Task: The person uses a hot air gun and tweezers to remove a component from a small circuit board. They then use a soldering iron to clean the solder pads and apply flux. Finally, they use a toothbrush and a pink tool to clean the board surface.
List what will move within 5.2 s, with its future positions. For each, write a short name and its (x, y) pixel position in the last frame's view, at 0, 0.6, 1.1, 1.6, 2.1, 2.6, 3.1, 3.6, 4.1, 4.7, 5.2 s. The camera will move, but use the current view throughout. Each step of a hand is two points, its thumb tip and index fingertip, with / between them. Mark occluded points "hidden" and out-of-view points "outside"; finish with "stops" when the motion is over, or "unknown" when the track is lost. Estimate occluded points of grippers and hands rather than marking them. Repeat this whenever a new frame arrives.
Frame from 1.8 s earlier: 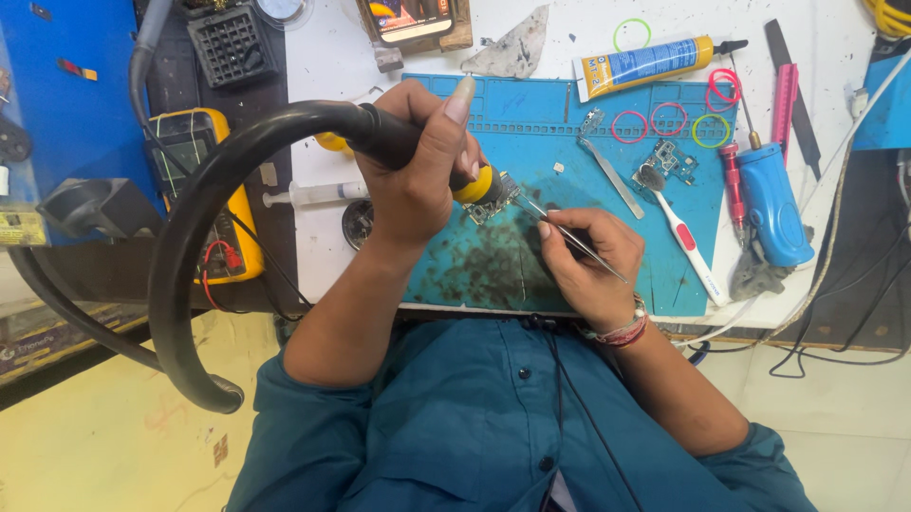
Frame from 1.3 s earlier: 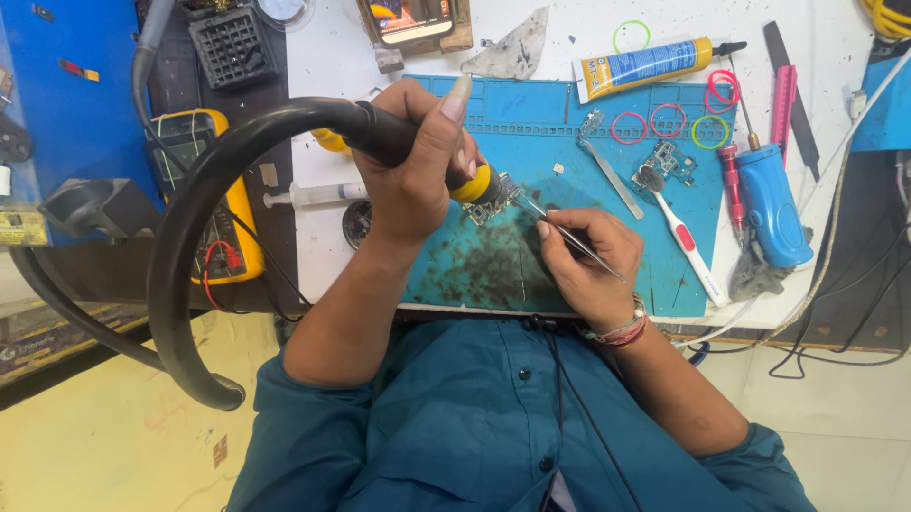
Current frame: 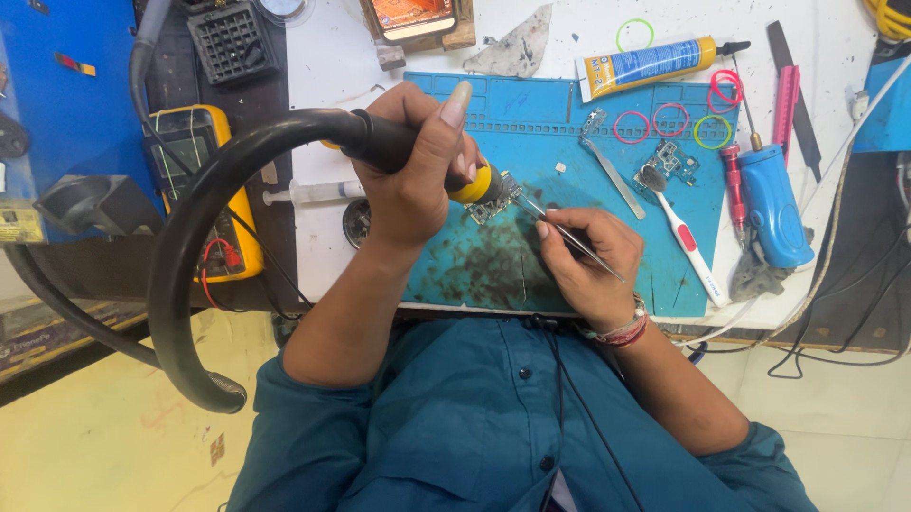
black and yellow hot air gun: (420, 156) (418, 158) (417, 159) (418, 161) (406, 185) (261, 302) (37, 193) (90, 204) stops
straight metal tweezers: (574, 239) (576, 239) (576, 239) (577, 239) (579, 239) (577, 235) (574, 232) (578, 227) (610, 222) (609, 217) (554, 293)
small circuit board: (491, 202) (491, 202) (491, 202) (491, 202) (491, 202) (491, 202) (491, 202) (491, 202) (506, 200) (507, 217) (510, 211)
left hand: (455, 105)/(440, 142) (454, 108)/(440, 146) (453, 110)/(438, 147) (450, 110)/(436, 146) (424, 140)/(416, 166) (125, 367)/(182, 347) (20, 296)/(90, 236) (148, 305)/(216, 275) (511, 271)/(486, 211) (496, 254)/(489, 185) (500, 290)/(501, 251)
right hand: (543, 225)/(553, 215) (544, 223)/(554, 215) (547, 223)/(556, 215) (548, 223)/(557, 216) (550, 222)/(559, 215) (553, 221)/(560, 213) (553, 222)/(561, 214) (561, 219)/(568, 208) (595, 216)/(595, 191) (586, 214)/(597, 191) (532, 273)/(531, 265)

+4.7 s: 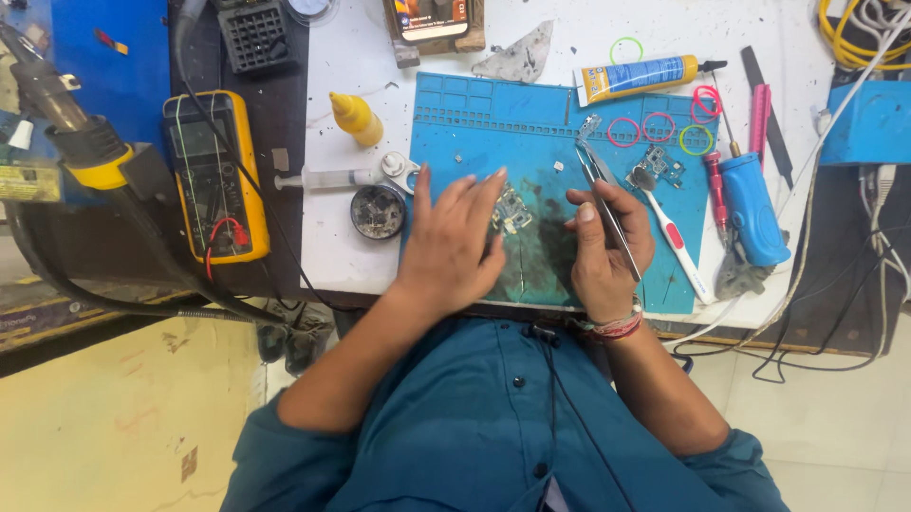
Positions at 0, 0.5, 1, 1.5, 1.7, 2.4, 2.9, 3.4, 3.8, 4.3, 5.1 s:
straight metal tweezers: (608, 213) (552, 281) (401, 286) (282, 331) (209, 409) (194, 400) (326, 296) (434, 199) (447, 206) stops
black soldering iron: outside outside outside outside outside (228, 11) (746, 99) (588, 221) (579, 251) (571, 250) (568, 250)
left hand: (498, 241)/(498, 170) (501, 272)/(507, 232) (426, 279)/(424, 260) (323, 317)/(320, 299) (260, 373)/(248, 354) (242, 364)/(222, 344) (368, 277)/(366, 258) (468, 195)/(464, 184) (474, 201)/(469, 186) stops
right hand: (587, 209)/(598, 188) (532, 260)/(532, 252) (515, 253)/(539, 203) (378, 136)/(357, 99) (234, 6)/outside outside (716, 183)/(735, 155) (571, 203)/(582, 193) (552, 231)/(565, 226) (544, 233)/(557, 232) (540, 232)/(555, 231)

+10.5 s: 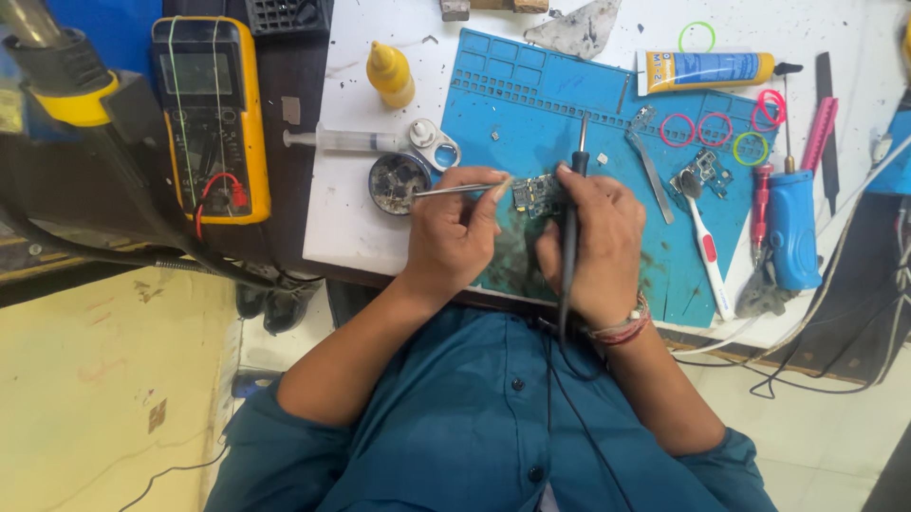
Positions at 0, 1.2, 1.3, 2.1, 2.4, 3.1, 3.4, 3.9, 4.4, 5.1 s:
straight metal tweezers: (463, 188) (472, 208) stops
small circuit board: (539, 195) (516, 186) stops
black soldering iron: (572, 220) (610, 267) (613, 277) (593, 273) stops
left hand: (499, 192)/(497, 179) (502, 210)/(502, 198) stops
right hand: (552, 227)/(570, 172) (592, 240)/(605, 221) (585, 244)/(595, 233) (566, 245)/(575, 240) stops

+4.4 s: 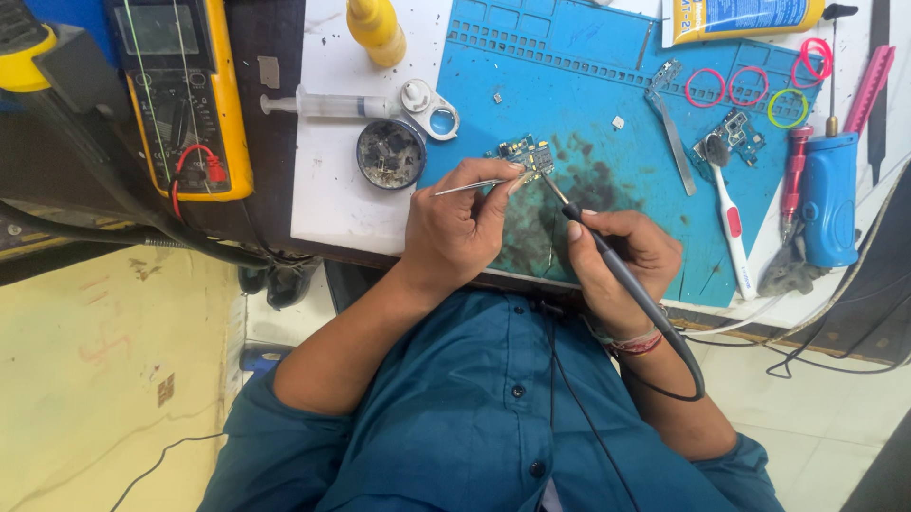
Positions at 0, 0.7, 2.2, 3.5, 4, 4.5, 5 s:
black soldering iron: (606, 252) (604, 253) (596, 258) (583, 271) stops
right hand: (578, 222)/(587, 218) (578, 223)/(589, 219) (567, 228)/(582, 224) (557, 236)/(571, 231) stops

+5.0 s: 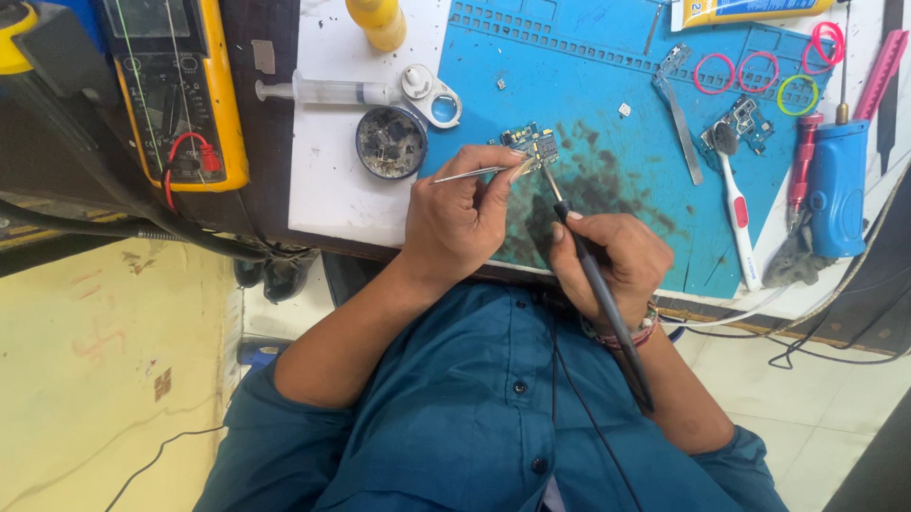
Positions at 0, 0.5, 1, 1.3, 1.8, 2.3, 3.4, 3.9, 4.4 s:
straight metal tweezers: (481, 171) (481, 171) (482, 171) (482, 170) (482, 169) (476, 170) (282, 287) (486, 264) (681, 152)
black soldering iron: (587, 262) (585, 261) (590, 261) (595, 256) (595, 253) (636, 261) hidden hidden hidden
left hand: (516, 170)/(509, 160) (516, 170)/(509, 160) (516, 170)/(510, 158) (516, 169)/(509, 159) (514, 170)/(509, 158) (512, 170)/(506, 158) (301, 278)/(276, 269) (491, 296)/(486, 272) (459, 191)/(445, 162)
right hand: (560, 226)/(575, 221) (560, 225)/(575, 220) (564, 225)/(580, 220) (568, 220)/(584, 216) (568, 219)/(583, 216) (604, 215)/(617, 212) unknown

